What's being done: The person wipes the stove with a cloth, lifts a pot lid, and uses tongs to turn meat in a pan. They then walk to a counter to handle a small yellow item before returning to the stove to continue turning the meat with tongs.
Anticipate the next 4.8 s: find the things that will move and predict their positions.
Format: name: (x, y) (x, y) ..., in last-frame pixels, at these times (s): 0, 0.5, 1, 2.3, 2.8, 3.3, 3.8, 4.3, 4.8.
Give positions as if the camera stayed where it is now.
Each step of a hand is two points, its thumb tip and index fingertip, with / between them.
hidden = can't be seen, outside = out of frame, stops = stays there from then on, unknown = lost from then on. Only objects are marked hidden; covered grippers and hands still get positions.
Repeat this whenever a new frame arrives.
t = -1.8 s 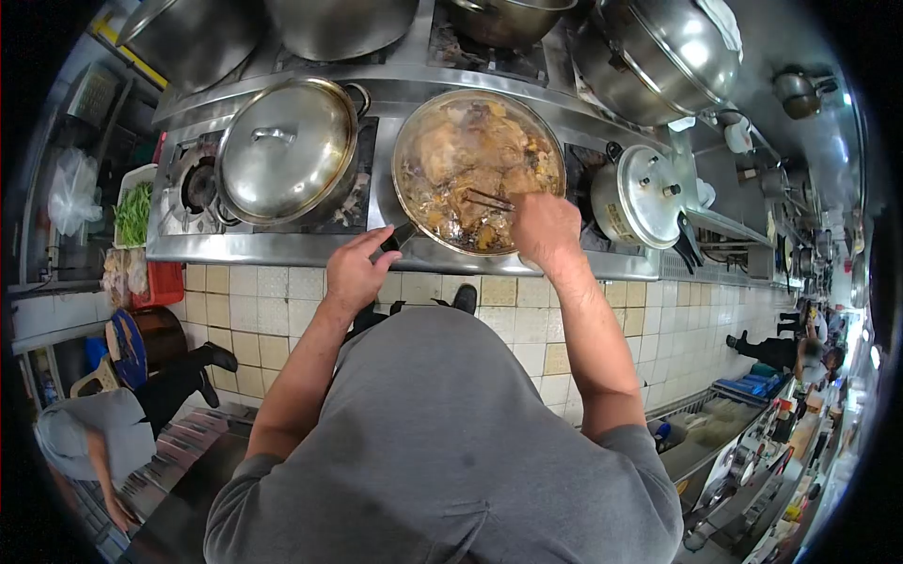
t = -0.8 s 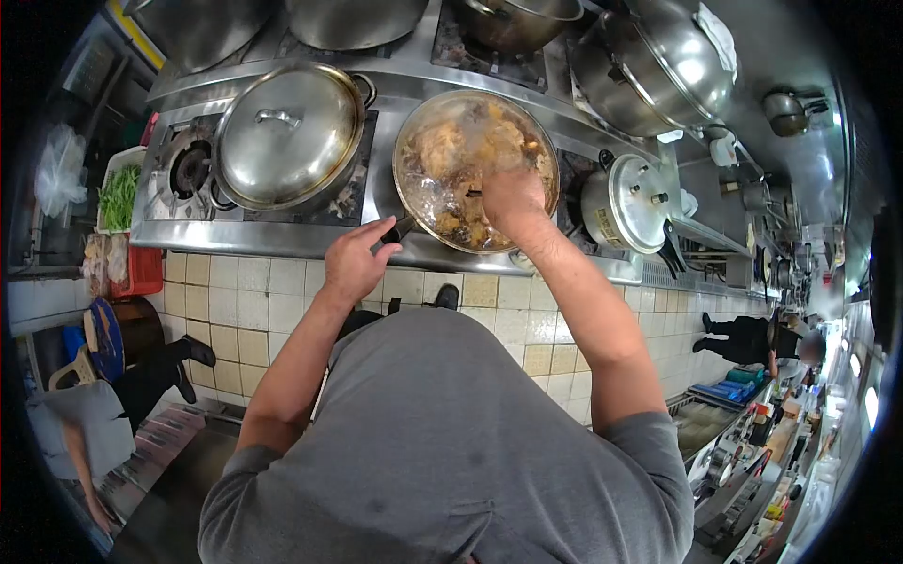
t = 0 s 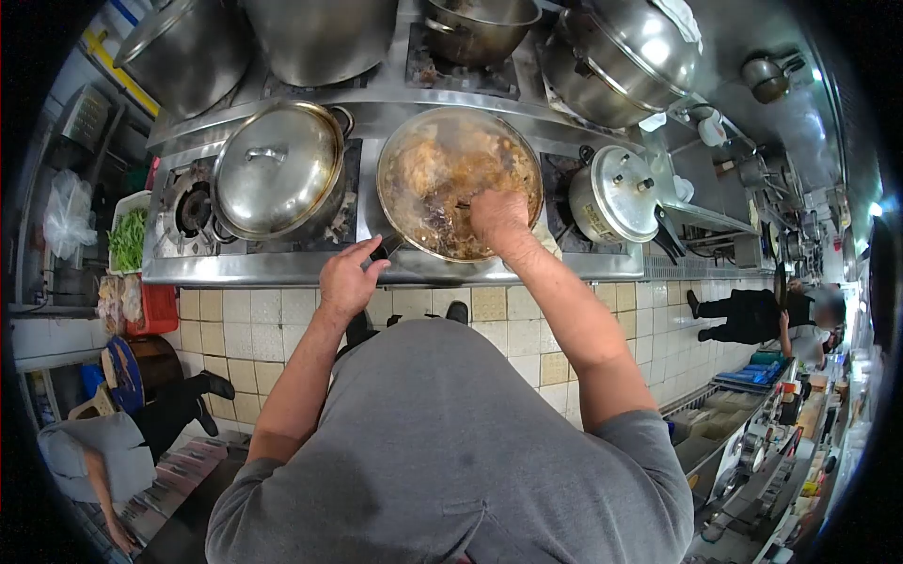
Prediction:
metal tongs: (464, 204) (487, 202) (489, 211) (595, 430) (600, 425) (585, 361) (538, 229) (555, 244) (556, 244)
beige wiping cloth: (547, 244) (547, 244) hidden (538, 290) (342, 290) (217, 273) (345, 255) (403, 281) (393, 282)
left hand: (386, 260)/(378, 234) (387, 260)/(379, 233) (384, 260)/(378, 234) (508, 285)/(514, 268) (311, 281)/(307, 256) (223, 275)/(212, 263) (339, 280)/(338, 253) (350, 275)/(349, 249) (345, 271)/(345, 247)
right hand: (485, 212)/(485, 212) (515, 215)/(515, 211) (512, 226)/(513, 225) (587, 441)/(595, 437) (595, 434)/(597, 438) (574, 375)/(580, 377) (541, 253)/(552, 245) (562, 265)/(564, 264) (563, 267)/(562, 265)

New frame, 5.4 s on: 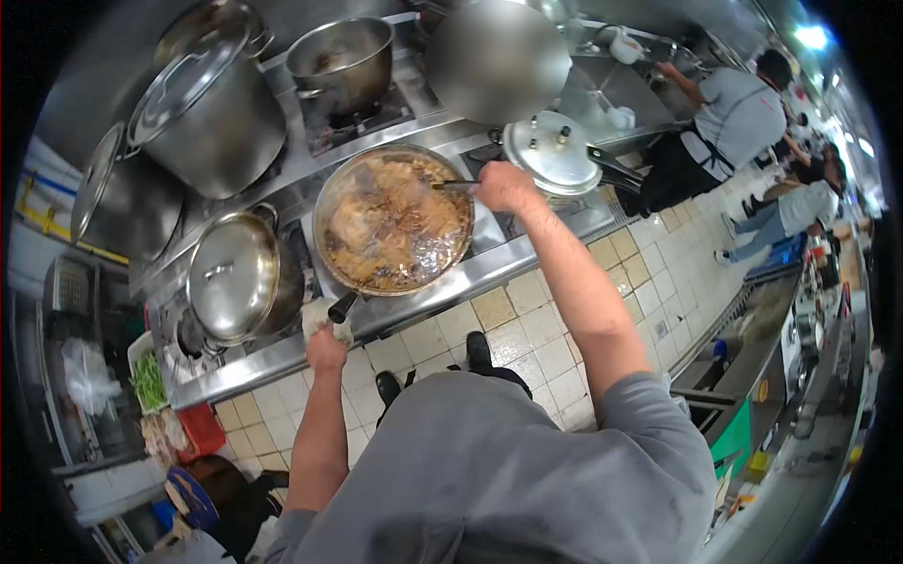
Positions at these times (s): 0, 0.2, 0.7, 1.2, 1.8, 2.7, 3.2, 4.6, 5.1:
metal tongs: (454, 185) (435, 173) (380, 187) (375, 180) (363, 177) (365, 243) (380, 254) (382, 235) (397, 207)
right hand: (475, 188)/(487, 182) (453, 172)/(460, 164) (402, 178)/(406, 177) (396, 166)/(398, 165) (375, 162)/(379, 162) (394, 238)/(394, 231) (406, 248)/(406, 242) (405, 235)/(409, 230) (417, 209)/(421, 201)

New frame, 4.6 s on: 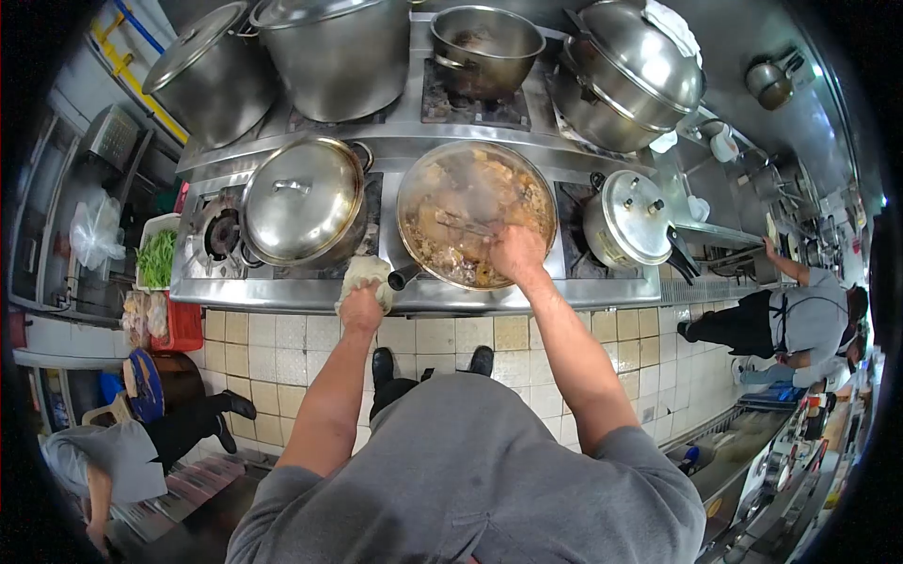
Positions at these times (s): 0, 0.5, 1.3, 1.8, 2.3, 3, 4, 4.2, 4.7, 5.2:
metal tongs: (468, 227) (490, 208) (512, 274) (506, 275) (498, 283) (511, 292) (511, 276) (518, 272) (539, 217) (535, 200)
flat piece of braised meat: hidden hidden (468, 245) (468, 245) (465, 247) (490, 244) (480, 244) (472, 241) stops
right hand: (490, 237)/(495, 234) (509, 218)/(514, 212) (523, 292)/(535, 293) (516, 283)/(523, 283) (512, 294)/(514, 303) (524, 299)/(511, 308) (523, 293)/(532, 294) (527, 288)/(536, 288) (551, 232)/(558, 232) (496, 153)/(496, 150)

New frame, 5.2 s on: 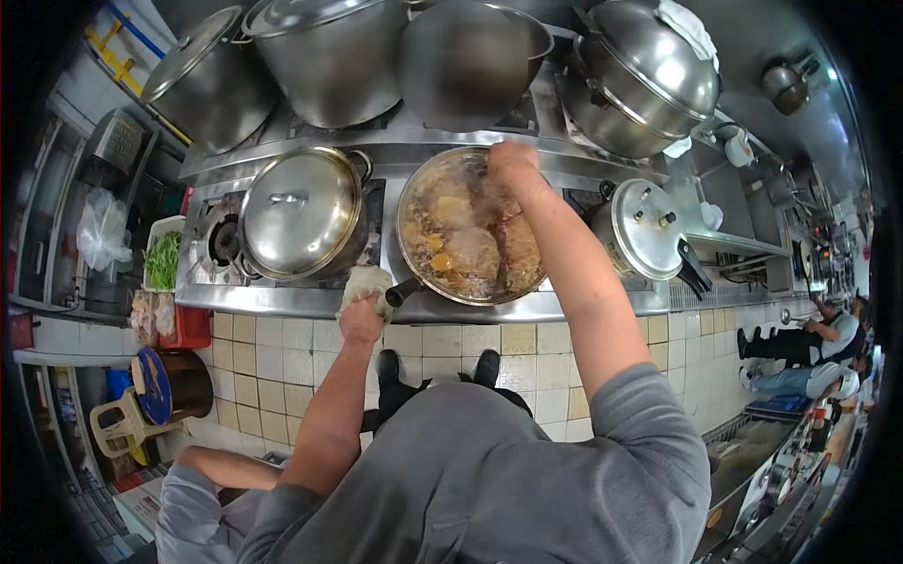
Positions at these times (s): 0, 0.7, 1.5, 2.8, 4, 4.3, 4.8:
metal tongs: (539, 215) (535, 190) (561, 243) (522, 229) (516, 228) (489, 231) (541, 186)
chunky piece of braised meat: (495, 193) (508, 199) (516, 211) (504, 198) (524, 212) (500, 199) (503, 200)
right hand: (500, 163)/(500, 158) (553, 205)/(557, 206) (579, 258)/(582, 261) (534, 249)/(543, 252) (526, 242)/(537, 242) (501, 245)/(509, 245) (543, 203)/(549, 203)

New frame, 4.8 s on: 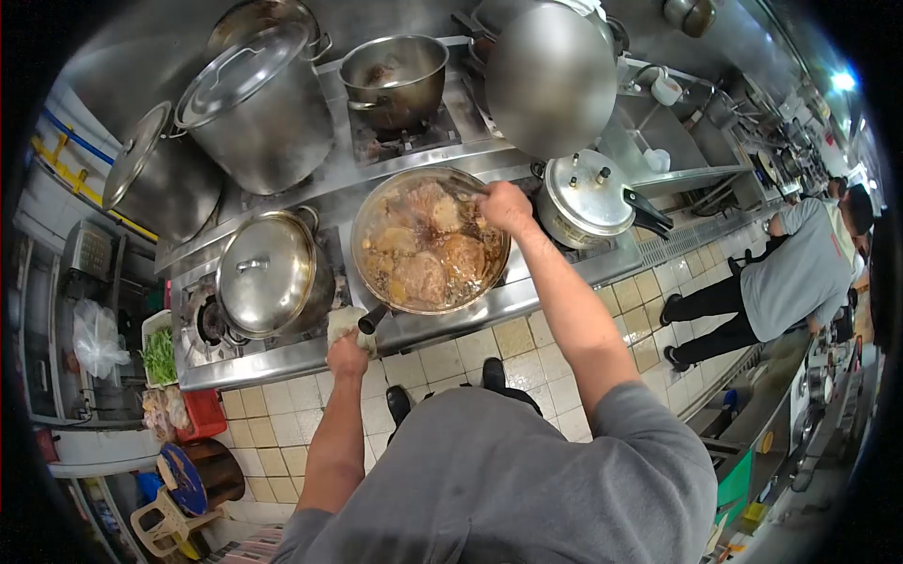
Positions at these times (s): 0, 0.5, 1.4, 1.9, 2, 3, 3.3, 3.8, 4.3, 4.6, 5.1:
metal tongs: (468, 185) (443, 186) (448, 203) (511, 260) (511, 267) (499, 246) (508, 264) (499, 263) (501, 247) (483, 230) (504, 256)
right hand: (474, 199)/(482, 198) (455, 186)/(469, 188) (465, 217)/(474, 215) (525, 266)/(533, 266) (526, 272)/(536, 273) (513, 255)/(519, 257) (519, 269)/(529, 273) (509, 267)/(518, 270) (514, 257)/(519, 256) (500, 241)/(506, 242) (517, 268)/(527, 269)

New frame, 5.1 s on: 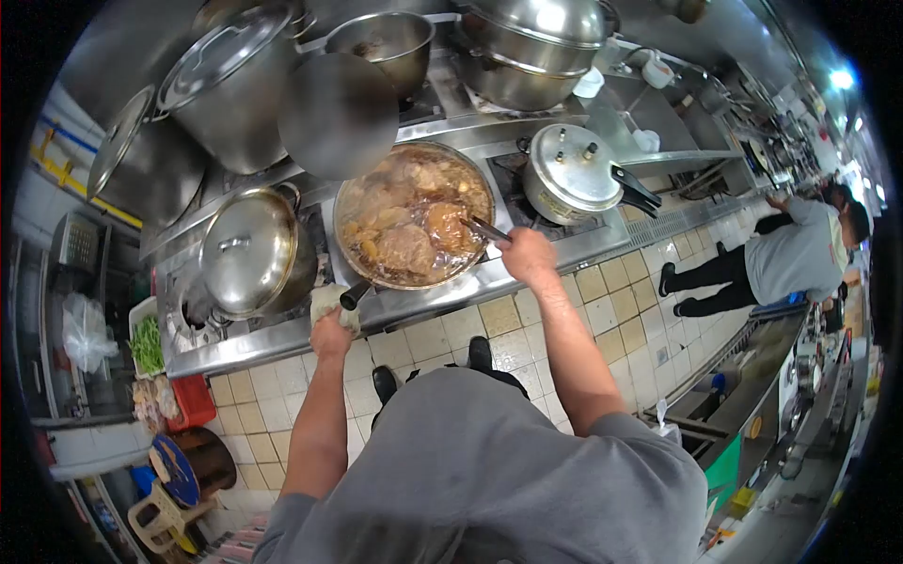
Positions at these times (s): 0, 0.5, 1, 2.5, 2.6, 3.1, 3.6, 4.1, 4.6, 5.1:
metal tongs: (488, 230) (492, 244) (487, 251) (468, 223) (470, 223) (471, 225) (473, 229) (460, 241) (470, 228) (481, 206)
right hand: (501, 241)/(511, 243) (501, 254)/(507, 252) (504, 258)/(505, 255) (501, 227)/(499, 222) (500, 227)/(500, 221) (497, 226)/(500, 222) (508, 225)/(503, 222) (489, 239)/(490, 236) (501, 229)/(504, 227) (501, 210)/(500, 206)

